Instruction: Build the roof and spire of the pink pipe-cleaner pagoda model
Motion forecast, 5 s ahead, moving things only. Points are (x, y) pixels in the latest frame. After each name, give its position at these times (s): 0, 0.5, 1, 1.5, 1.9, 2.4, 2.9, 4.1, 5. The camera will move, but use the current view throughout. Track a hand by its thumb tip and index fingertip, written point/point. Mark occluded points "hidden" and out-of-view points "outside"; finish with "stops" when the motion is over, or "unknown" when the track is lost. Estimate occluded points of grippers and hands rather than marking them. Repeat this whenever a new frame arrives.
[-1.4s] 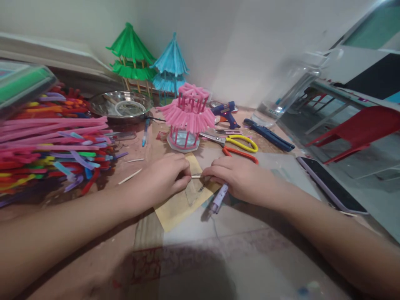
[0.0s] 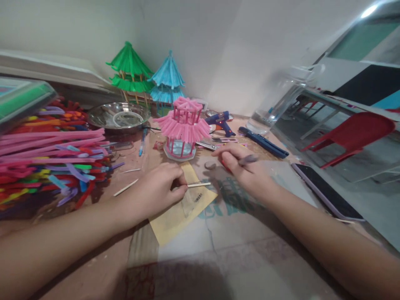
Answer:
short wooden stick: (198, 185) (194, 185) (194, 185) (194, 185) (194, 185) (193, 185) (195, 168) (181, 80) (182, 84)
lilac pen: (246, 160) (241, 181) (238, 177) (238, 177) (237, 178) (246, 181) (240, 181) (205, 83) (202, 88)
left hand: (181, 185)/(181, 190) (182, 186)/(180, 191) (182, 186)/(180, 191) (181, 187)/(181, 191) (181, 187)/(181, 191) (179, 186)/(180, 190) (178, 172)/(176, 181) (175, 172)/(178, 175) (174, 174)/(177, 176)
right hand: (220, 157)/(211, 160) (202, 174)/(214, 181) (204, 173)/(215, 180) (204, 174)/(215, 181) (204, 174)/(215, 181) (209, 168)/(213, 175) (207, 156)/(207, 162) (176, 52)/(183, 73) (178, 60)/(184, 77)

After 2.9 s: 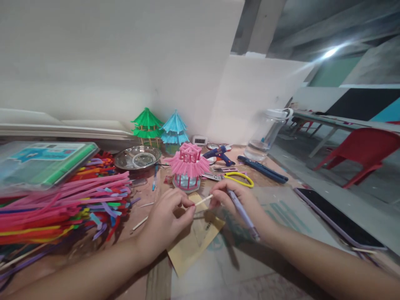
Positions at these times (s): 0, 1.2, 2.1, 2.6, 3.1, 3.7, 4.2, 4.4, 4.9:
short wooden stick: (203, 201) (188, 137) (189, 138) (190, 138) (187, 145) (187, 139) stops
lilac pen: (241, 211) (205, 138) (203, 140) (204, 140) (204, 145) (201, 142) stops
left hand: (190, 205)/(189, 213) (187, 205)/(190, 207) (186, 206)/(189, 208) (185, 206)/(189, 208) (189, 217)/(192, 213) (185, 211)/(189, 212) (165, 161)/(181, 151) (169, 155)/(184, 142) (171, 155)/(185, 142)
right hand: (212, 190)/(213, 195) (185, 124)/(189, 131) (186, 126)/(190, 133) (184, 124)/(189, 133) (183, 133)/(189, 140) (184, 128)/(187, 135) (185, 127)/(187, 134) stops

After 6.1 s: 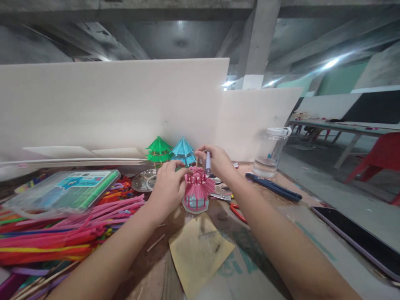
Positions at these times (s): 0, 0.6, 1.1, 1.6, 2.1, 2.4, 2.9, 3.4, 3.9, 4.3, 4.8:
short wooden stick: (197, 162) (197, 162) (197, 161) (213, 212) (217, 241) (217, 241) (214, 240) (210, 238) (211, 240) stops
lilac pen: (208, 162) (208, 162) (208, 161) (271, 168) (232, 217) (237, 226) (226, 256) (222, 268) (226, 247) (222, 236) (222, 240)
left hand: (181, 176)/(191, 174) (182, 174)/(187, 171) (186, 173)/(189, 167) (201, 213)/(203, 218) (207, 242)/(208, 245) stops
right hand: (191, 151)/(196, 157) (191, 151)/(196, 158) (191, 148)/(196, 155) (228, 160)/(216, 165) (231, 215)/(228, 213) (230, 227)/(221, 220) (219, 239)/(212, 236) (219, 243)/(214, 247) (221, 241)/(211, 241) stops

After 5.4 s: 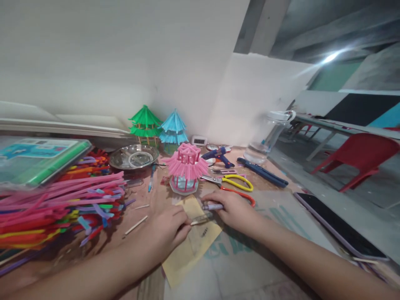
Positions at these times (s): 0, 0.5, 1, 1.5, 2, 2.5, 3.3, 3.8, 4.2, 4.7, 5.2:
short wooden stick: (198, 222) (195, 222) (196, 226) (199, 226) (198, 227) (198, 227) (198, 227) (200, 208) (199, 189) (194, 132) (188, 138)
lilac pen: (213, 207) (231, 208) (227, 220) (241, 224) (236, 221) (236, 220) (237, 221) (247, 223) (250, 193) (211, 130) (204, 139)
left hand: (185, 225)/(188, 231) (184, 224)/(183, 231) (188, 229)/(185, 233) (189, 229)/(187, 235) (190, 230)/(187, 235) (189, 230)/(186, 234) (189, 229)/(187, 234) (187, 213)/(185, 220) (190, 196)/(191, 201) (172, 132)/(173, 129) (187, 160)/(184, 139)
right hand: (214, 208)/(200, 203) (218, 193)/(203, 209) (198, 217)/(196, 214) (203, 217)/(215, 219) (202, 218)/(215, 223) (202, 218)/(215, 223) (202, 217)/(215, 222) (209, 198)/(207, 204) (206, 174)/(206, 181) (192, 117)/(194, 123) (182, 121)/(187, 130)

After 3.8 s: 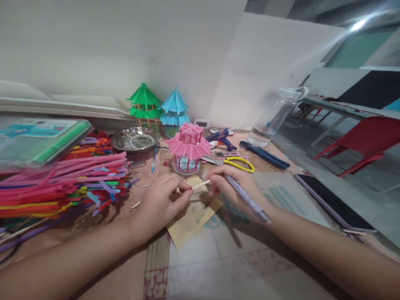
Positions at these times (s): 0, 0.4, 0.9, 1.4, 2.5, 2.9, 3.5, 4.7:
short wooden stick: (201, 185) (200, 165) (195, 108) (189, 115) stops
lilac pen: (245, 197) hidden (220, 87) (209, 101) (208, 102) (207, 104) stops
left hand: (188, 189)/(186, 196) (190, 172)/(191, 178) (171, 109)/(173, 106) (188, 139)/(184, 118) (185, 136)/(184, 118) (186, 134)/(185, 116) (181, 132)/(184, 124) (184, 133)/(184, 129)
right hand: (210, 175)/(208, 181) (207, 149)/(207, 157) (193, 91)/(195, 98) (182, 96)/(188, 107) (181, 97)/(187, 108) (183, 100)/(185, 108) stops

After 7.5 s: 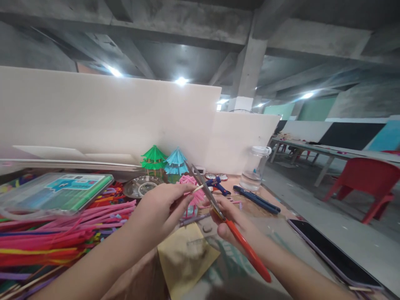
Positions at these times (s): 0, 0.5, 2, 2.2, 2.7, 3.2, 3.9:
scissors with yellow and orange handles: (218, 210) (216, 216) (234, 200) (231, 213) stops
dark blue cutting pliers: (256, 199) (256, 199) (256, 199) (256, 199) (255, 193) (255, 187) (193, 200)
left hand: (191, 195)/(199, 193) (192, 193)/(196, 199) (191, 192)/(192, 195) (194, 197)/(193, 204) (202, 208)/(201, 204) (198, 195)/(195, 203) (204, 192)/(197, 200)
right hand: (216, 228)/(200, 206) (217, 238)/(199, 211) (225, 209)/(227, 203) (229, 221)/(227, 216) unknown

